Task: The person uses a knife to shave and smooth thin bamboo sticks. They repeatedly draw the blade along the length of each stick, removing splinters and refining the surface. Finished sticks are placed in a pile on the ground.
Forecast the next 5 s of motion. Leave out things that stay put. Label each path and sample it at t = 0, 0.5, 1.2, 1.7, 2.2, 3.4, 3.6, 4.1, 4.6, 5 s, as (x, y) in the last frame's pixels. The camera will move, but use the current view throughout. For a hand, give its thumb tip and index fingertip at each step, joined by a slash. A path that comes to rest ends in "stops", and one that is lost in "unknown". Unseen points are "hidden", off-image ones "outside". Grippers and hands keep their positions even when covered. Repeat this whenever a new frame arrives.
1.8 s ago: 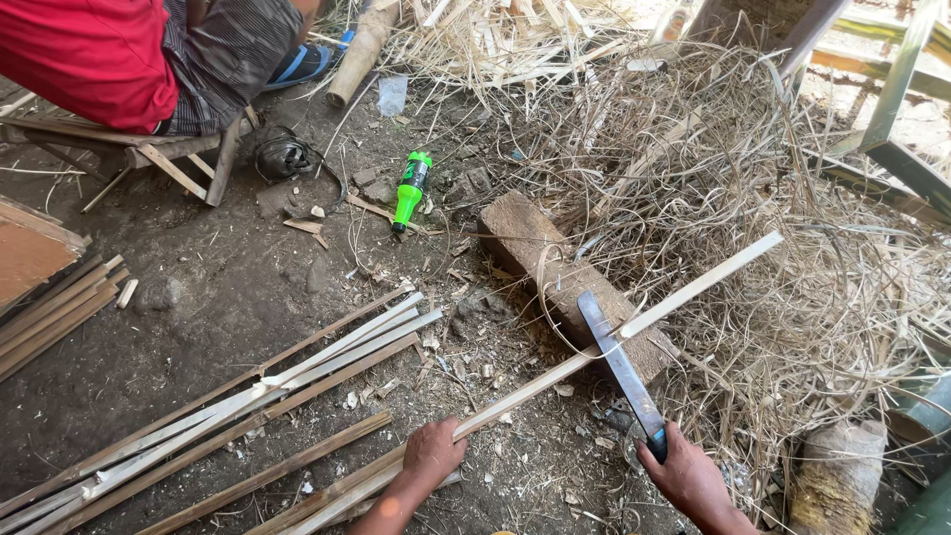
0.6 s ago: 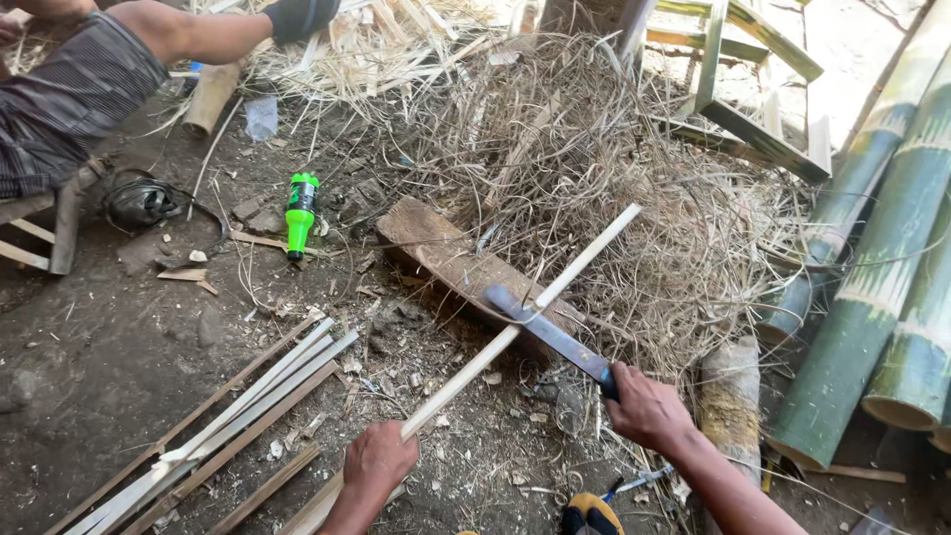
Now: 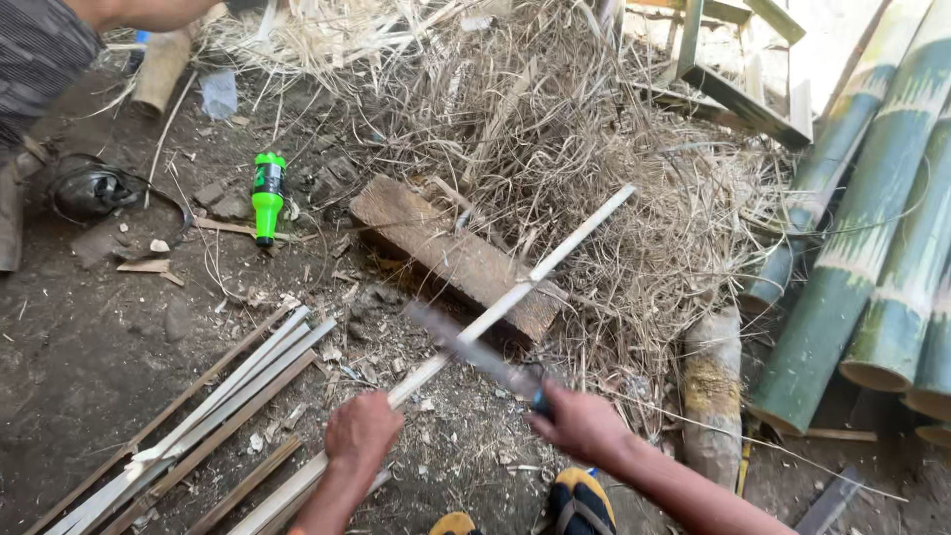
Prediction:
long knife with blue handle: (484, 358) (483, 350) (527, 319) (496, 338) (547, 300) (509, 365) (634, 259) (592, 320) (591, 295) (552, 309)
thin pale bamboo stick: (453, 348) (440, 350) (438, 352) (428, 369) (395, 391) (405, 397) (386, 408) (460, 291) (492, 293) (496, 315)
left hand: (377, 413)/(369, 423) (346, 420)/(340, 421) (376, 411)/(366, 407) (389, 406)/(382, 413) (335, 445)/(336, 446) (380, 421)/(374, 417) (357, 432)/(355, 425) (388, 405)/(366, 367) (418, 382)/(413, 356) (448, 390)/(448, 393)
right hand: (542, 402)/(559, 384) (553, 385)/(560, 366) (564, 366)/(584, 359) (557, 386)/(566, 369) (572, 349)/(592, 345) (585, 373)/(596, 364) (636, 322)/(654, 334) (587, 355)/(600, 381) (582, 350)/(600, 367) (573, 371)/(604, 361)

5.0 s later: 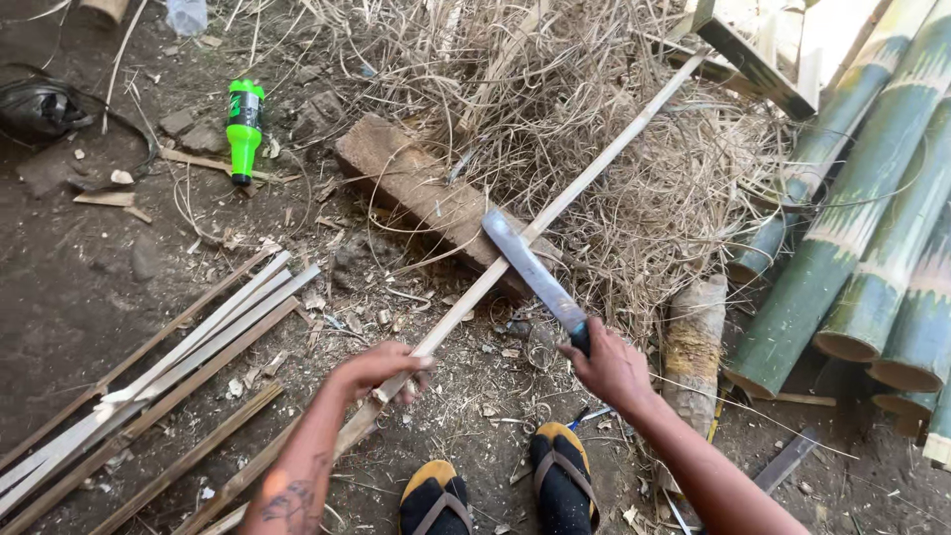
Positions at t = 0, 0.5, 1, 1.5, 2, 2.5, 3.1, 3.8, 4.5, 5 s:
long knife with blue handle: (541, 282) (564, 253) (467, 324) (548, 252) (575, 234) (547, 248) (494, 309) (448, 366) (457, 355) (570, 257)
thin pale bamboo stick: (483, 285) (469, 280) (498, 260) (491, 272) (490, 268) (474, 272) (495, 265) (487, 281) (480, 280) (486, 273)
left hand: (430, 361)/(429, 364) (391, 379)/(393, 390) (410, 360)/(410, 353) (383, 383)/(386, 387) (359, 404)/(359, 413) (350, 405)/(345, 422) (397, 362)/(397, 372) (410, 372)/(405, 390) (363, 399)/(358, 417) (438, 366)/(418, 325)
right hand: (560, 346)/(590, 336) (588, 318)/(611, 316) (517, 375)/(536, 366) (574, 315)/(587, 322) (590, 294)/(608, 298) (576, 307)/(590, 301) (530, 367)/(549, 357) (519, 385)/(530, 362) (531, 367)/(542, 348) (593, 323)/(617, 322)

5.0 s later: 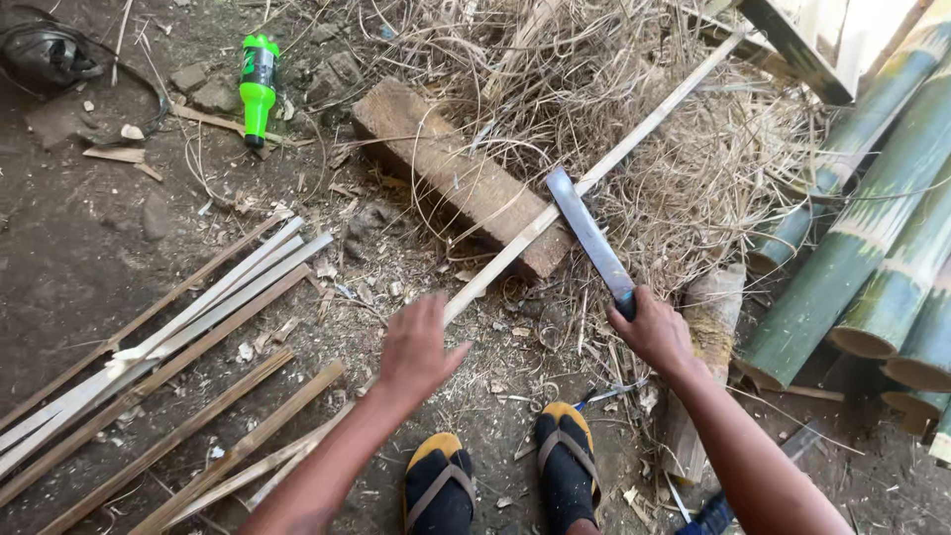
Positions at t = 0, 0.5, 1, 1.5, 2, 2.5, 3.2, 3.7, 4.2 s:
long knife with blue handle: (593, 244) (492, 327) (572, 241) (501, 295) (552, 252) (640, 218) (510, 305) (478, 328) (482, 323)
thin pale bamboo stick: (508, 254) (502, 269) (465, 285) (494, 269) (474, 288) (461, 292) (493, 280) (505, 264) (503, 269)
left hand: (453, 346)/(434, 303) (422, 346)/(422, 350) (356, 376)/(353, 385) (433, 346)/(425, 371) (377, 375)/(368, 392) (373, 390)/(361, 394) (398, 371)/(402, 379) (420, 346)/(421, 350) (419, 345)/(417, 348)
right hand: (611, 313)/(636, 313) (551, 341)/(575, 346) (607, 292)/(617, 306) (534, 359)/(563, 363) (582, 304)/(598, 318) (659, 268)/(674, 303) (564, 337)/(582, 337) (526, 369)/(551, 367) (545, 357)/(563, 360)

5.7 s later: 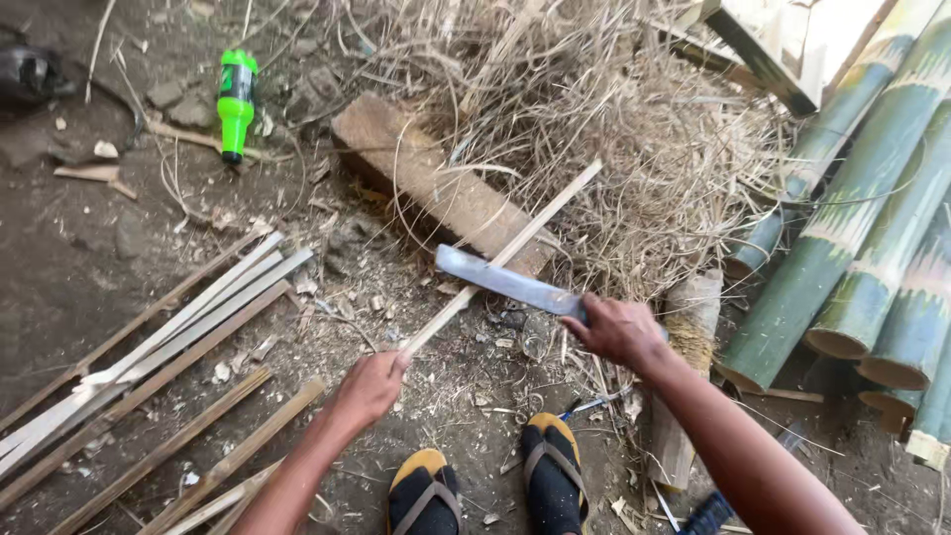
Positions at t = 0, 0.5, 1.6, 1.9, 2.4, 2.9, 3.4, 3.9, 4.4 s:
long knife with blue handle: (516, 285) (619, 199) (482, 312) (469, 333) (457, 343) (533, 257) (634, 200) (544, 232) (567, 335)
thin pale bamboo stick: (428, 331) (395, 332) (440, 304) (419, 322) (442, 311) (411, 341) (392, 356) (434, 282) (449, 327)
left hand: (406, 343)/(404, 351) (354, 379)/(356, 386) (405, 345)/(394, 355) (372, 365)/(363, 375) (406, 357)/(406, 369) (378, 380)/(381, 391) (346, 408)/(351, 416) (384, 352)/(369, 322) (395, 441)/(378, 434)
right hand: (551, 309)/(581, 308) (619, 252)/(639, 274) (536, 343)/(560, 342) (539, 342)/(558, 336) (521, 360)/(545, 357) (560, 302)/(579, 304) (641, 255)/(661, 284) (594, 297)/(603, 284) (556, 388)/(563, 381)

